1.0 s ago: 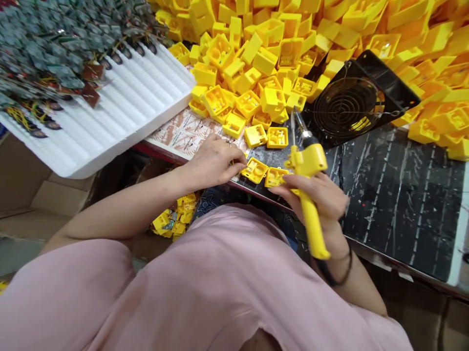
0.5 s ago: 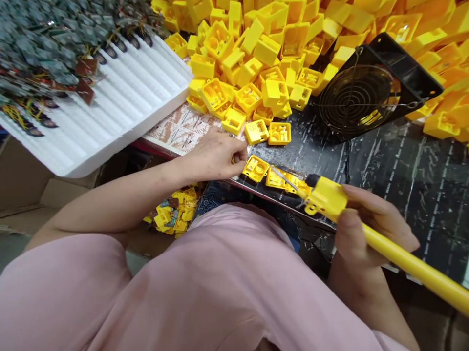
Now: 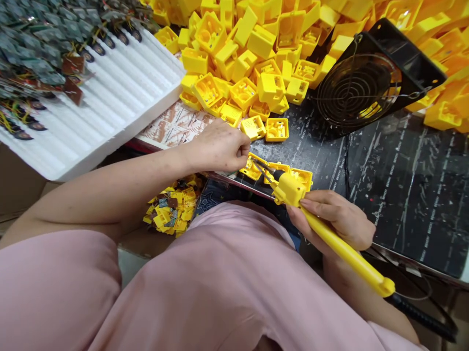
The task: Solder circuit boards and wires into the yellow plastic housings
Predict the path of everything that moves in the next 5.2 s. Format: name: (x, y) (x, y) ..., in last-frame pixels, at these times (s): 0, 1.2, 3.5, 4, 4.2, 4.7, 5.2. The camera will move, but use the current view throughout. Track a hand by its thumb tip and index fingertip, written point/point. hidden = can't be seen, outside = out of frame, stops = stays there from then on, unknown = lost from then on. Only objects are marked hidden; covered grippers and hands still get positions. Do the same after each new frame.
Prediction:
yellow soldering gun: (304, 205) (322, 207) hidden hidden (333, 173) (306, 159) (307, 164)
yellow plastic housing: (302, 179) (302, 179) (302, 179) (302, 179) (301, 182) (293, 176) (293, 178)
yellow plastic housing: (254, 128) (254, 128) (254, 128) (254, 128) (254, 128) (257, 127) (253, 163)
left hand: (240, 155)/(239, 159) (240, 156)/(239, 159) (242, 161)/(235, 164) (243, 171)/(250, 151) (231, 179)/(242, 167) (255, 138)/(256, 120) (246, 178)/(269, 148)
right hand: (288, 200)/(300, 206) (303, 202)/(314, 209) unknown

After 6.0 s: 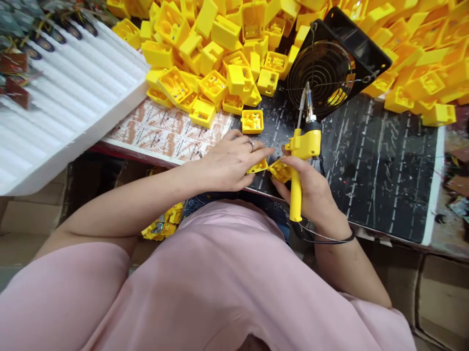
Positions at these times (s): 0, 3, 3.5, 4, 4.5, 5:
yellow soldering gun: (299, 158) (370, 159) (311, 192) (279, 184) (292, 186) (293, 182)
left hand: (255, 170)/(271, 153) (183, 145)/(194, 145) (213, 146)/(216, 147) (217, 145)/(219, 147) (219, 145)/(220, 147) (215, 143)/(217, 148)
right hand: (276, 181)/(281, 157) (398, 151)/(351, 133) (305, 188)/(317, 165) (267, 183)/(275, 187) (281, 183)/(289, 183) (284, 181)/(298, 164)

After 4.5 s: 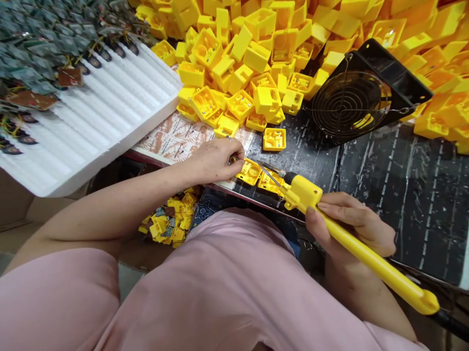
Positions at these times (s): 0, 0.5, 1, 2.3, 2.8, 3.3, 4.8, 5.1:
yellow soldering gun: (319, 212) (319, 207) (305, 218) hidden hidden (315, 186) (382, 225) (357, 229)
small wired circuit board: (233, 159) (226, 156) hidden hidden (218, 170) (218, 170) hidden hidden
left hand: (240, 160)/(239, 161) (237, 159)/(238, 163) (236, 169)/(234, 171) (240, 171)/(240, 175) (32, 83)/(33, 101) (194, 113)/(201, 101) (254, 172)/(255, 169) (258, 168)/(254, 167)
right hand: (304, 206)/(317, 210) (307, 204)/(326, 190) (288, 216)/(296, 221) unknown

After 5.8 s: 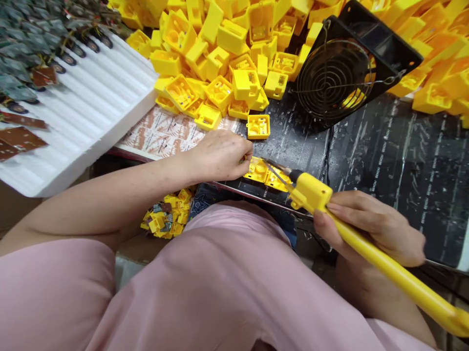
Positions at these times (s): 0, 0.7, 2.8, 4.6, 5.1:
yellow soldering gun: (334, 210) (332, 207) (325, 175) hidden hidden

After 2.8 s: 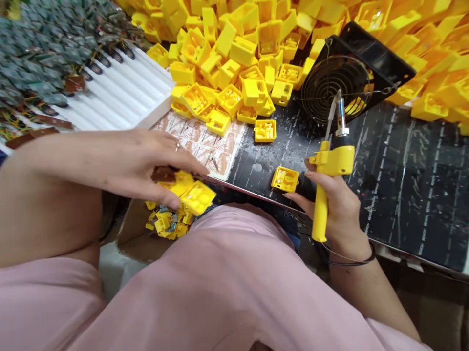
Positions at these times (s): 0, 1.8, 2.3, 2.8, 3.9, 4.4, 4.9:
yellow soldering gun: (328, 175) hidden hidden hidden (315, 184) (316, 197) (301, 199)
small wired circuit board: hidden hidden hidden (131, 128) hidden (232, 160) (231, 162)

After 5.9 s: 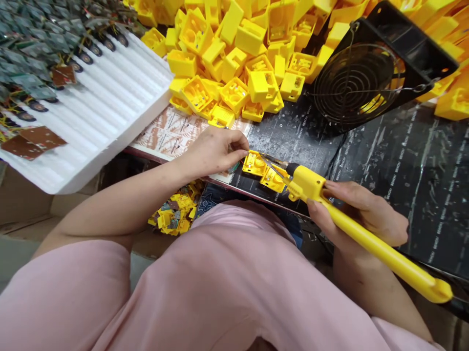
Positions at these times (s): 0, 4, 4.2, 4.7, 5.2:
yellow soldering gun: (322, 200) (338, 182) (355, 167) (414, 183) (386, 200)
small wired circuit board: (233, 168) (218, 171) hidden hidden hidden
small wired circuit board: hidden (213, 139) (278, 164) (255, 127) (292, 178)
left hand: (243, 152)/(245, 152) (221, 155)/(220, 146) (282, 170)/(285, 165) (272, 124)/(258, 134) (308, 185)/(301, 151)
right hand: (306, 199)/(326, 184) (299, 192)/(313, 160) (294, 182)/(309, 167) (315, 189)/(364, 181) (308, 205)/(335, 200)

